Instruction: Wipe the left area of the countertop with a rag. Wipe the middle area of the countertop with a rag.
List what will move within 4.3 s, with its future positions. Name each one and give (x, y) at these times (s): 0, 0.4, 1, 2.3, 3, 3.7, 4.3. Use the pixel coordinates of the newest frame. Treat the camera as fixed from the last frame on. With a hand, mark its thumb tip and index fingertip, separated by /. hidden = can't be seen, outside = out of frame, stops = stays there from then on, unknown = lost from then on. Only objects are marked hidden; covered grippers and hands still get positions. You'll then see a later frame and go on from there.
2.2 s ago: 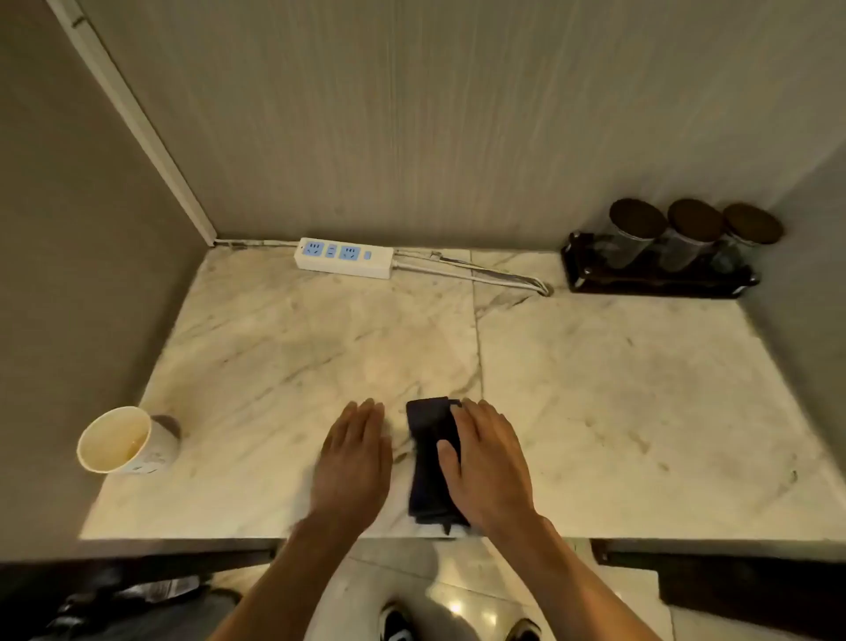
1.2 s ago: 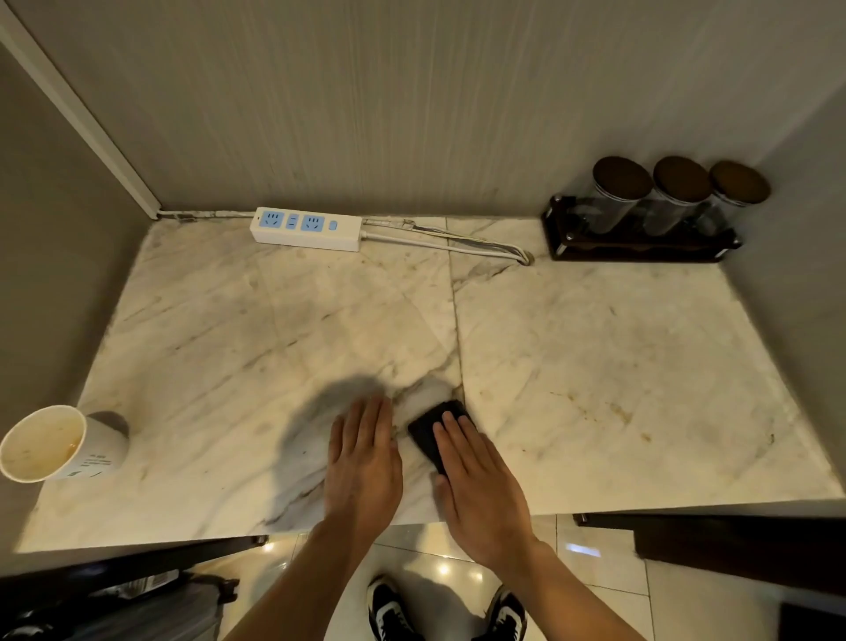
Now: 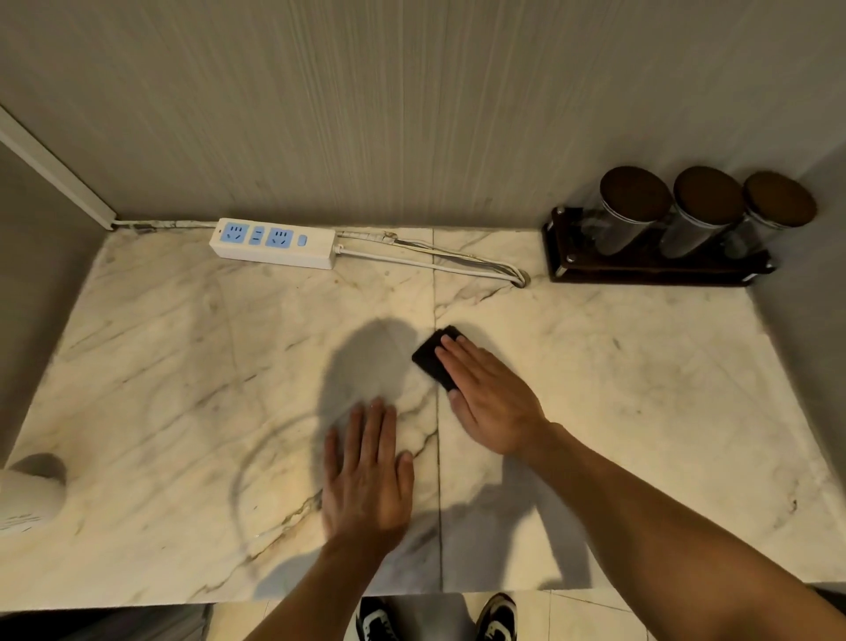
dark folded rag: (435, 357) (460, 300) (503, 296) (539, 454) (528, 488) (519, 395) (535, 313)
left hand: (403, 450)/(384, 408) (404, 452)/(385, 409) (404, 453)/(386, 409) (408, 452)/(389, 409) (479, 461)/(459, 418) stops
right hand: (453, 388)/(446, 346) (456, 326)/(470, 291) (480, 319)/(514, 294) (509, 493)/(549, 459) (555, 533)/(538, 477) (542, 424)/(526, 379) (537, 339)/(544, 301)

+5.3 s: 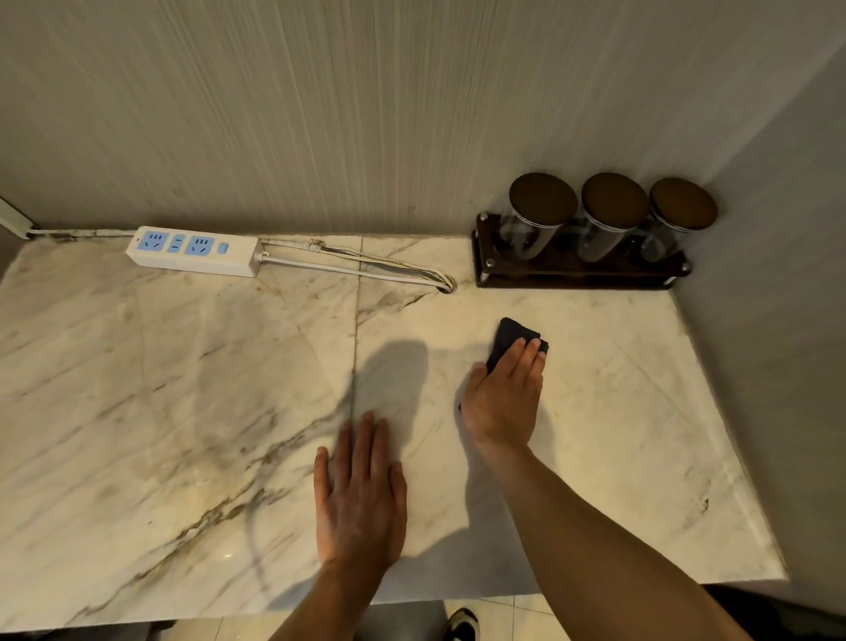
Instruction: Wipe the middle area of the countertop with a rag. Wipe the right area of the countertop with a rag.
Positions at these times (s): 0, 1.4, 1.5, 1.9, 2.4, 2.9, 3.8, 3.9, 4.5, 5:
dark folded rag: (513, 338) (519, 494) (517, 495) (514, 445) (512, 349) (544, 305) (591, 371) (598, 388) (613, 467) (602, 488)
left hand: (392, 467)/(375, 426) (450, 459)/(436, 418) (456, 459)/(439, 418) (463, 460)/(439, 416) (460, 460)/(439, 421) (457, 461)/(439, 422) (460, 458)/(439, 423) (459, 457)/(438, 420) (462, 457)/(443, 418) (535, 453)/(514, 412)
right hand: (486, 365)/(527, 343) (536, 543)/(528, 483) (545, 539)/(527, 482) (544, 479)/(521, 431) (525, 374)/(520, 331) (530, 328)/(552, 297) (569, 394)/(609, 374) (573, 409)/(614, 390) (595, 500)/(623, 465) (630, 527)/(608, 469)

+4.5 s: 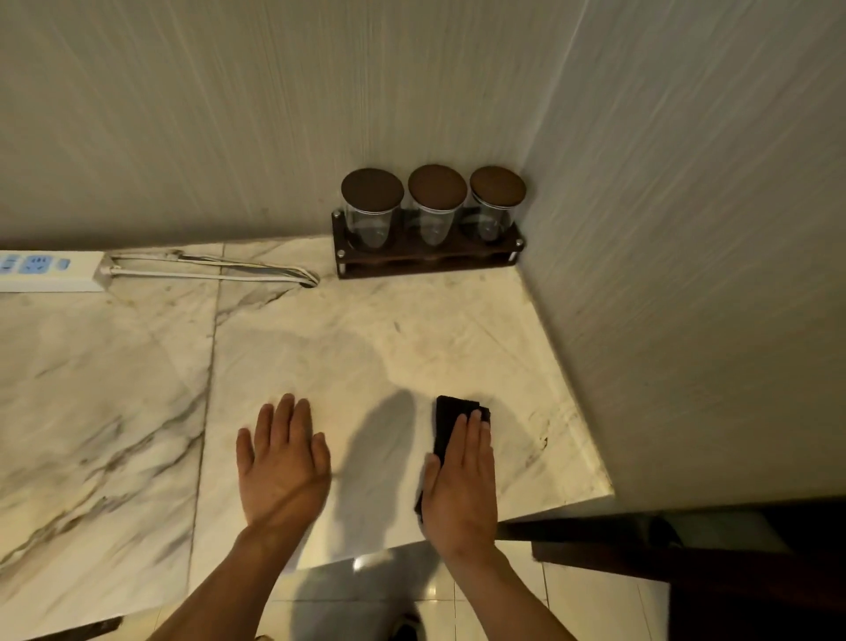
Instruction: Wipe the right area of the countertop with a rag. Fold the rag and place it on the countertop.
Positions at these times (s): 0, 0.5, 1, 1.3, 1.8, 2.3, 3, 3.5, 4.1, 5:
dark folded rag: (455, 420) (449, 441) (443, 368) (439, 327) (463, 284) (492, 286) (524, 341) (552, 410) (542, 599) (250, 584)
left hand: (315, 434)/(300, 401) (383, 419)/(368, 387) (390, 424)/(368, 388) (389, 429)/(370, 399) (389, 428)/(370, 399) (388, 428)/(369, 399) (390, 425)/(370, 395) (390, 424)/(372, 389) (428, 494)/(421, 445) (189, 564)/(198, 547)
right hand: (437, 451)/(467, 418) (473, 472)/(454, 424) (464, 393)/(447, 352) (453, 347)/(445, 308) (458, 301)/(473, 272) (479, 305)/(505, 284) (506, 361)/(538, 343) (532, 438)/(569, 416) (549, 600)/(560, 578) (310, 525)/(270, 557)

